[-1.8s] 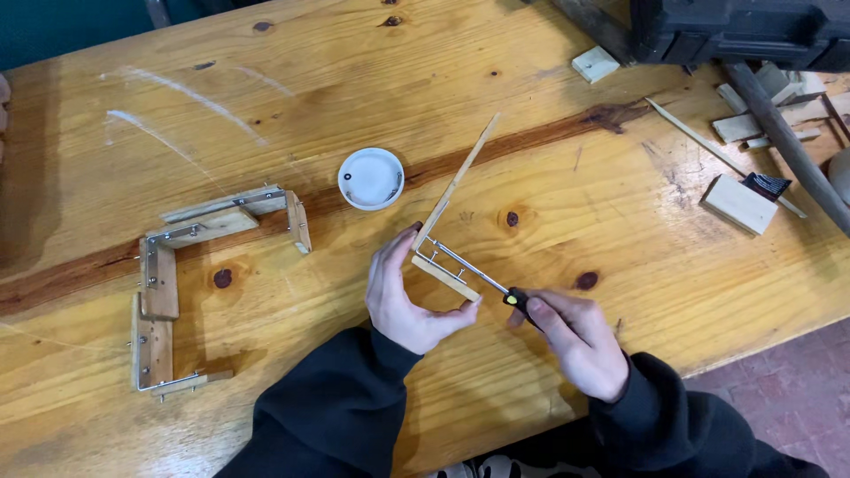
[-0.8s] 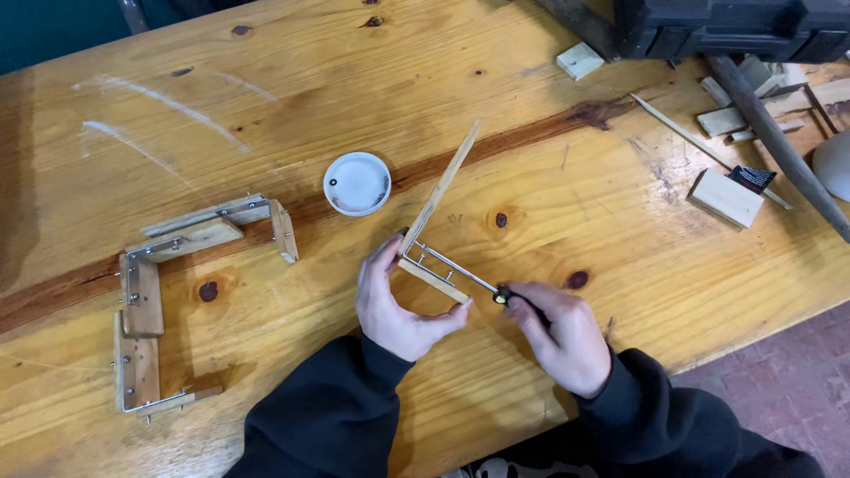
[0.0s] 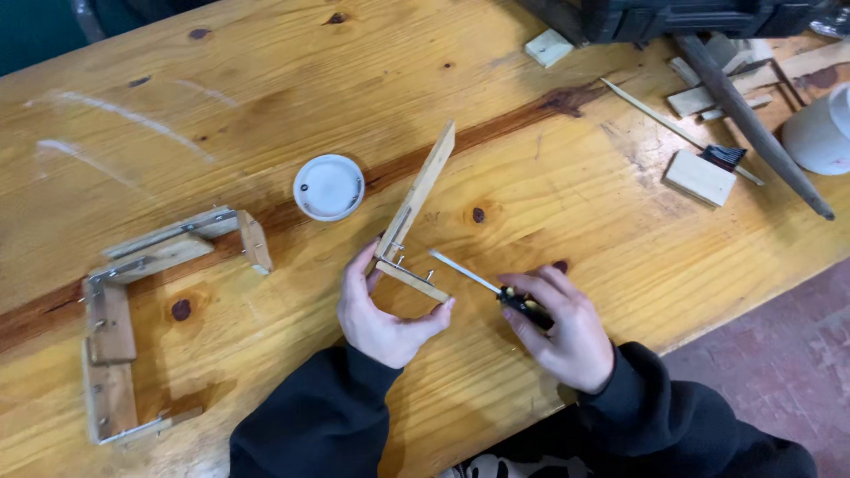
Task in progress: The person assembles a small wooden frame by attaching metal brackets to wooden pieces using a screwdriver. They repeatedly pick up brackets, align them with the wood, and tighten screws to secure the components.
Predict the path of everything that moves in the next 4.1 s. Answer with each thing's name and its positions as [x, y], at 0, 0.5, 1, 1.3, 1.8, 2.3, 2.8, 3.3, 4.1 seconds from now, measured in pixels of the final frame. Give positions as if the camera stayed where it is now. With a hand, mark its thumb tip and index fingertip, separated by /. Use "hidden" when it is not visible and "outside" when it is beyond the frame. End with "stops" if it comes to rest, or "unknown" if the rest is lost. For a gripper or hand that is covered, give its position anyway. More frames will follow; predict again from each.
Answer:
black and yellow screwdriver: [505, 295] [625, 207] [627, 194] [630, 206] stops
long wooden plank with holes: [417, 191] [548, 151] [562, 160] [499, 190] [373, 239] [374, 233] [375, 233] [374, 238] [361, 243]
short wooden block with holes: [412, 280] [504, 248] [511, 257] [468, 289] [378, 321] [376, 319] [373, 316] [375, 326] [379, 322]
metal L-bracket: [381, 258] [480, 221] [459, 244] [446, 260] [354, 293] [354, 289] [358, 283] [363, 285] hidden
small metal screw: [398, 247] [498, 214] [508, 221] [458, 256] [378, 281] hidden hidden hidden hidden
small metal screw: [400, 260] [496, 225] [504, 233] [460, 266] [368, 299] hidden hidden hidden hidden
small metal screw: [430, 275] [523, 246] [528, 255] [483, 287] [393, 318] [392, 316] [391, 315] hidden hidden
left hand: [457, 305]/[382, 241] [548, 277]/[483, 202] [550, 289]/[497, 206] [500, 313]/[452, 235] [410, 346]/[355, 276] [407, 351]/[355, 273] [403, 347]/[354, 269] [404, 345]/[374, 293] [400, 342]/[374, 288]
right hand: [503, 312]/[496, 284] [627, 223]/[637, 192] [615, 215]/[631, 188] [473, 255]/[461, 264] [386, 287]/[384, 282] [373, 287]/[377, 286] [354, 294]/[364, 290] [381, 285]/[393, 286] [365, 205]/[362, 201]

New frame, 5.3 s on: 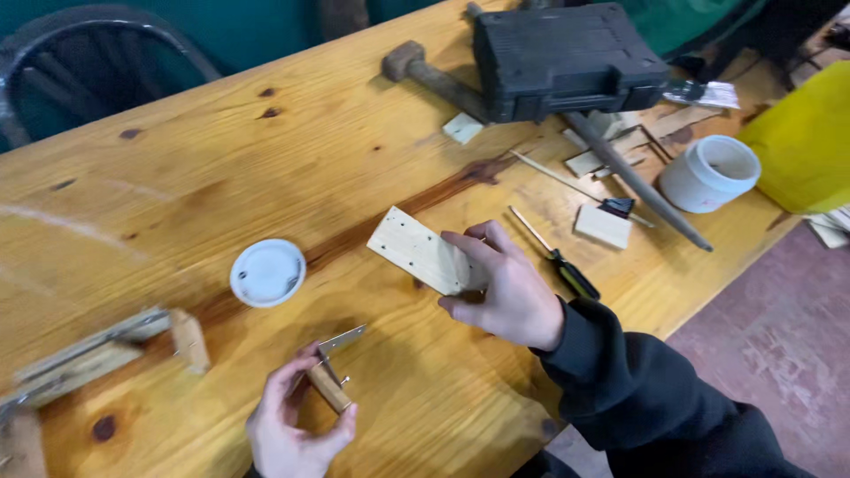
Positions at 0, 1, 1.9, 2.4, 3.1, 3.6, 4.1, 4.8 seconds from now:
black and yellow screwdriver: [554, 255] [554, 255] [554, 255] [554, 255] [557, 258] [531, 295] [458, 335] [454, 328]
long wooden plank with holes: [428, 255] [456, 176] stops
short wooden block with holes: [328, 386] [389, 255] [400, 279] [396, 296] [406, 295] [411, 287] [362, 305] [357, 303]
metal L-bracket: [323, 349] [394, 226] [420, 262] [421, 277] [431, 276] [432, 266] [379, 279] [375, 279]
small metal screw: hidden hidden hidden hidden [424, 288] [425, 278] [377, 294] [371, 295]
left hand: [373, 406]/[319, 357] [391, 257]/[375, 236] [368, 266]/[393, 248] [405, 294]/[392, 283] [412, 298]/[413, 281] [424, 284]/[420, 273] [370, 300]/[363, 286] [368, 301]/[361, 287]
right hand: [447, 306]/[446, 241] [449, 206]/[468, 172] [445, 264]/[442, 262] [436, 289]/[431, 288] [552, 293]/[570, 264] [548, 320]/[537, 295] [470, 343]/[458, 348] [457, 345]/[450, 327]

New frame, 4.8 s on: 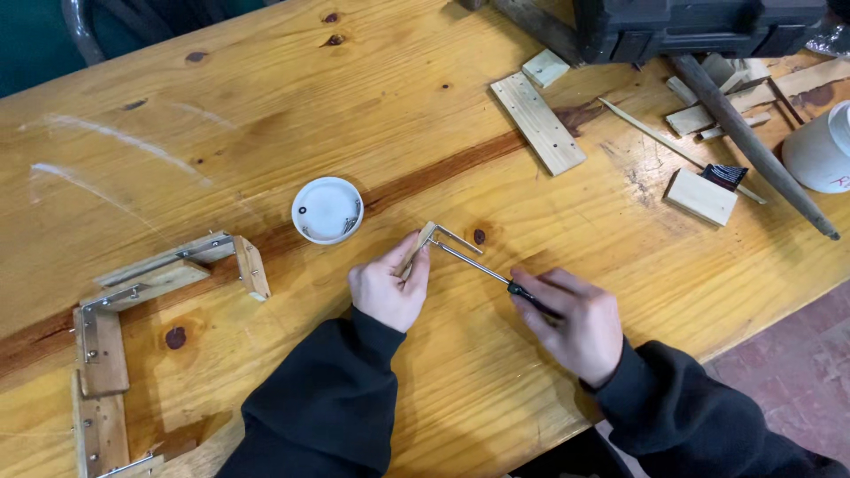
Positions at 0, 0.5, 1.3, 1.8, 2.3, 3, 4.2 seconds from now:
black and yellow screwdriver: [514, 287] [515, 289] [512, 289] [514, 293] [627, 266] [642, 249] [642, 249]
short wooden block with holes: [416, 248] [416, 250] [411, 249] [409, 252] [443, 250] [451, 252] [325, 277]
metal L-bracket: [437, 226] [436, 226] [435, 224] [432, 226] [466, 228] [477, 232] [321, 247]
small metal screw: [432, 242] [432, 241] [429, 241] [429, 243] [464, 245] [470, 248] [335, 211]
left hand: [427, 247]/[421, 232] [427, 247]/[419, 233] [423, 245]/[414, 231] [426, 246]/[417, 238] [453, 245]/[444, 236] [465, 247]/[456, 237] [317, 272]/[311, 264]
right hand: [516, 305]/[510, 285] [512, 305]/[509, 281] [511, 304]/[509, 283] [509, 306]/[508, 282] [622, 287]/[620, 265] [594, 259]/[604, 238] [343, 205]/[331, 205]

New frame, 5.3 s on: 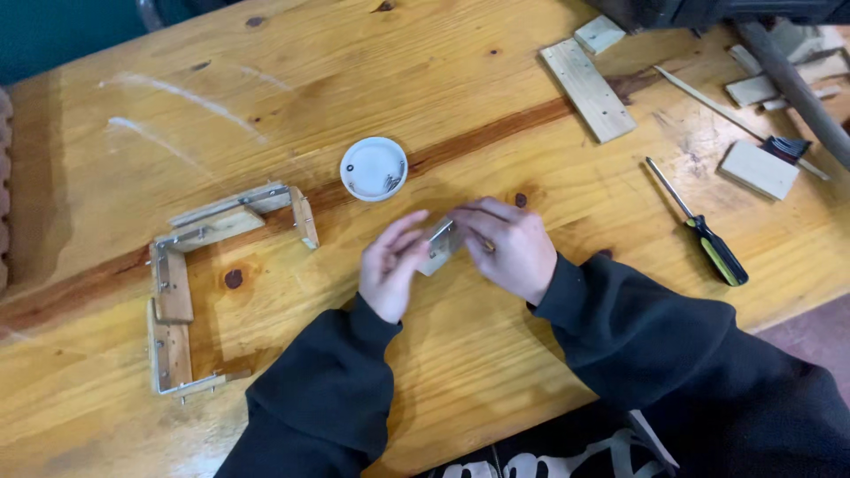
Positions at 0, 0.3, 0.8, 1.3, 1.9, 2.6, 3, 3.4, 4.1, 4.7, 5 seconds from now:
black and yellow screwdriver: [696, 222] [696, 222] [696, 222] [712, 221] [600, 250] [520, 248] [503, 231] [504, 235] [509, 237] [509, 244] [512, 233]
short wooden block with holes: [438, 247] [461, 233] [520, 224] [570, 191] [495, 198] [435, 191] [413, 183] [418, 180] [423, 176] stops
metal L-bracket: [450, 222] [480, 215] [549, 205] [598, 169] [520, 177] [453, 167] [430, 158] [435, 155] [442, 151] stops
small metal screw: hidden [455, 243] [511, 221] [567, 200] [497, 211] [439, 210] [416, 198] [423, 197] [426, 194] stops
left hand: [431, 248]/[429, 218] [451, 250]/[447, 223] [514, 237]/[514, 214] [563, 202]/[563, 180] [490, 212]/[487, 192] [433, 207]/[427, 187] [413, 201]/[407, 180] [416, 198]/[413, 178] [421, 193]/[420, 173] stops
right hand: [462, 228]/[451, 223] [490, 216]/[483, 213] [553, 235]/[562, 200] [691, 246]/[720, 212] [612, 267]/[599, 234] [531, 265]/[513, 239] [517, 237]/[502, 239] [516, 238]/[507, 247] [520, 238]/[502, 243] [516, 243]/[511, 264] [510, 244]/[505, 233]

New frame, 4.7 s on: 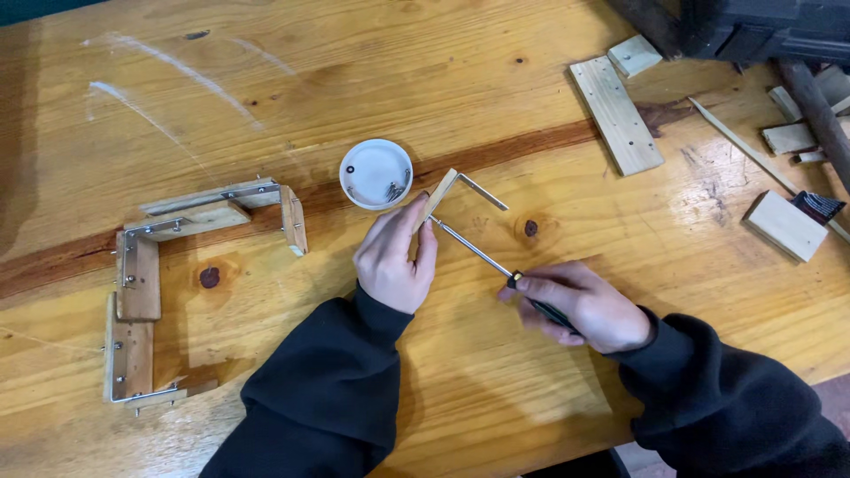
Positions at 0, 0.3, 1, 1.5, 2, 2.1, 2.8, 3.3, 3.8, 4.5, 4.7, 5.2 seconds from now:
black and yellow screwdriver: [515, 279] [521, 269] [522, 265] [527, 260] [528, 261] [522, 265] [530, 265] [529, 265] [552, 277] [681, 281] [694, 285] [689, 282]
short wooden block with holes: [436, 199] [434, 198] [433, 195] [426, 195] [429, 197] [429, 196] [429, 198] [428, 202] [431, 208] [476, 241] [480, 242] [450, 256]
metal L-bracket: [460, 175] [458, 172] [454, 169] [450, 168] [454, 169] [453, 170] [456, 173] [454, 177] [459, 189] [500, 225] [505, 226] [469, 252]
small metal screw: [436, 220] [438, 221] [434, 215] [430, 215] [434, 215] [432, 216] [433, 217] [435, 221] [451, 235] [474, 255] hidden hidden
left hand: [430, 219]/[431, 195] [431, 217]/[430, 195] [431, 213]/[428, 190] [425, 215]/[422, 191] [428, 215]/[424, 194] [428, 214]/[425, 192] [426, 217]/[423, 194] [426, 220]/[423, 196] [427, 226]/[420, 204] [466, 251]/[464, 234] [466, 249]/[467, 230] [443, 274]/[441, 249]
right hand: [523, 279]/[514, 300] [517, 282]/[513, 268] [541, 271]/[523, 287] [534, 285]/[528, 267] [534, 284]/[537, 263] [529, 279]/[527, 269] [527, 289]/[527, 264] [525, 283]/[531, 258] [550, 297]/[546, 278] [674, 296]/[688, 278] [667, 296]/[692, 272] [443, 279]/[450, 275]

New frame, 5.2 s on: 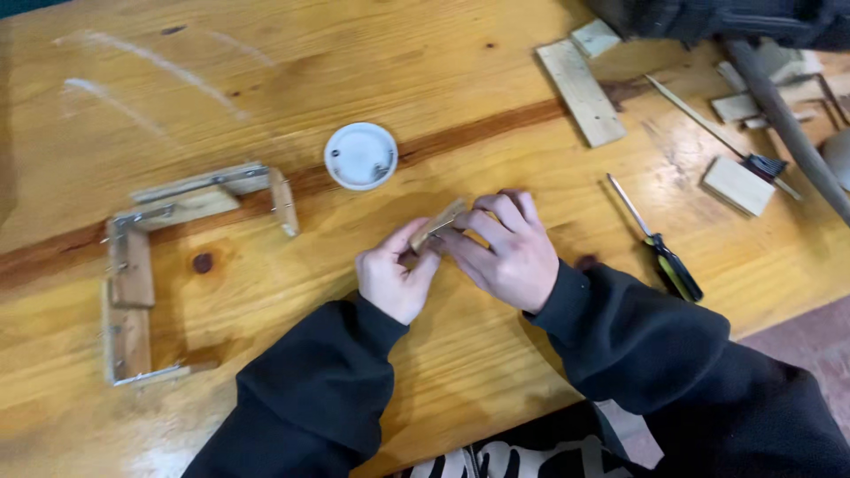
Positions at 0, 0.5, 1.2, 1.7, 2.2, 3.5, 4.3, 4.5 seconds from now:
short wooden block with holes: [437, 226] [376, 234] [372, 225] [417, 263] [446, 265] [443, 266] [627, 218] [654, 110]
metal L-bracket: [454, 222] [400, 233] [395, 230] [454, 212] [457, 193] [439, 129] stops
left hand: [431, 243]/[429, 218] [371, 242]/[367, 222] [366, 235]/[364, 216] [410, 259]/[407, 238] [438, 269]/[429, 253] [433, 244]/[405, 236] [611, 246]/[624, 176] [629, 129]/[621, 95]
right hand: [433, 236]/[439, 234] [394, 188]/[398, 187] [397, 192]/[397, 181] [489, 229]/[484, 230] [488, 206]/[486, 204] [473, 250]/[469, 229] [657, 240]/[651, 221] [674, 138]/[683, 125]

